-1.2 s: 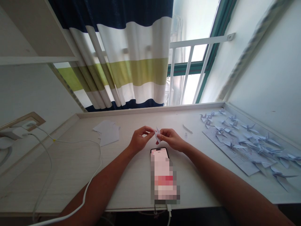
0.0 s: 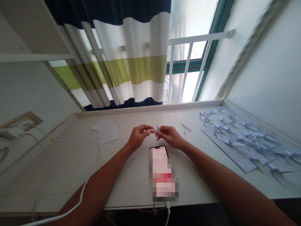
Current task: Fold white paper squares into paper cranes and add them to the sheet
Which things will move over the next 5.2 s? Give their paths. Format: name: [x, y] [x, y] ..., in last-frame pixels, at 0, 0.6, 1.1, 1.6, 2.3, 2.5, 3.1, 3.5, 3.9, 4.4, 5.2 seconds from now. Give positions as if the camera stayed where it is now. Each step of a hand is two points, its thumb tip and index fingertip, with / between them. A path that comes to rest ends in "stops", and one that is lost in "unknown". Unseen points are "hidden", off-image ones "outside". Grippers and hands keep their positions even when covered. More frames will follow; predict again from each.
left hand: [153, 129]/[154, 129] [154, 131]/[152, 132] [152, 129]/[152, 131] [153, 130]/[152, 133] [154, 131]/[152, 135] [153, 130]/[153, 134] [156, 132]/[156, 135] [157, 133]/[156, 134] [157, 132]/[153, 131] [156, 132]/[152, 131] [157, 133]/[153, 128]
right hand: [156, 132]/[157, 136] [156, 133]/[157, 137] [156, 133]/[157, 137] [155, 134]/[157, 138] [155, 135]/[157, 139] [155, 135]/[158, 139] [158, 130]/[159, 134] [158, 129]/[157, 130] [157, 128]/[155, 132] [158, 127]/[157, 128] [158, 131]/[157, 132]

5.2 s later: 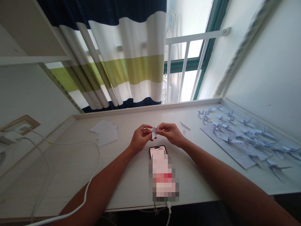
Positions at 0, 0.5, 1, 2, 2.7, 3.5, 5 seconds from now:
small white paper crane: [154, 132] [154, 133] [157, 132] [155, 130] [155, 136] [169, 131] hidden
left hand: [156, 133]/[152, 128] [156, 134]/[153, 129] [157, 134]/[154, 129] [156, 132]/[153, 125] [154, 131]/[154, 132] [164, 128]/[163, 130] [166, 115]/[168, 110]
right hand: [157, 131]/[156, 132] [158, 130]/[158, 131] [159, 125]/[161, 131] [156, 128]/[159, 132] [156, 131]/[157, 135] [170, 127]/[171, 130] [184, 114]/[181, 111]

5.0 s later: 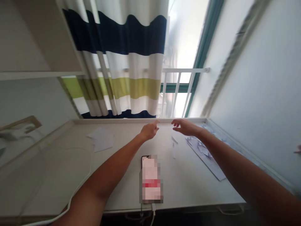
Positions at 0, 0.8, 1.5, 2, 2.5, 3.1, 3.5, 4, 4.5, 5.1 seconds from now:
white paper square: [104, 141] [101, 142] [131, 128] [148, 135] [148, 140] [152, 143] [148, 147] [149, 146] [153, 141] [152, 137]
left hand: [159, 128]/[161, 124] [96, 148]/[99, 146] [126, 131]/[128, 133] [143, 134]/[143, 136] [140, 136]/[141, 135] [145, 137]/[141, 136] [145, 136]/[142, 134] [147, 136]/[144, 133] [152, 141]/[149, 142] [151, 140]/[149, 140]
right hand: [174, 128]/[172, 126] [102, 146]/[103, 144] [136, 127]/[139, 126] [154, 133]/[154, 136] [156, 134]/[155, 134] [156, 130]/[151, 136] [150, 143]/[147, 138] [150, 141]/[147, 139] [151, 138]/[152, 137] [151, 136]/[151, 135]

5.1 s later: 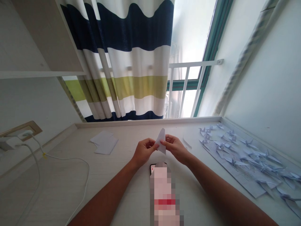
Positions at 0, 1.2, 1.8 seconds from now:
left hand: [160, 145]/[158, 145] [158, 142]/[154, 136] [160, 144]/[155, 136]
right hand: [161, 140]/[160, 139] [165, 134]/[162, 136] [168, 132]/[166, 134]

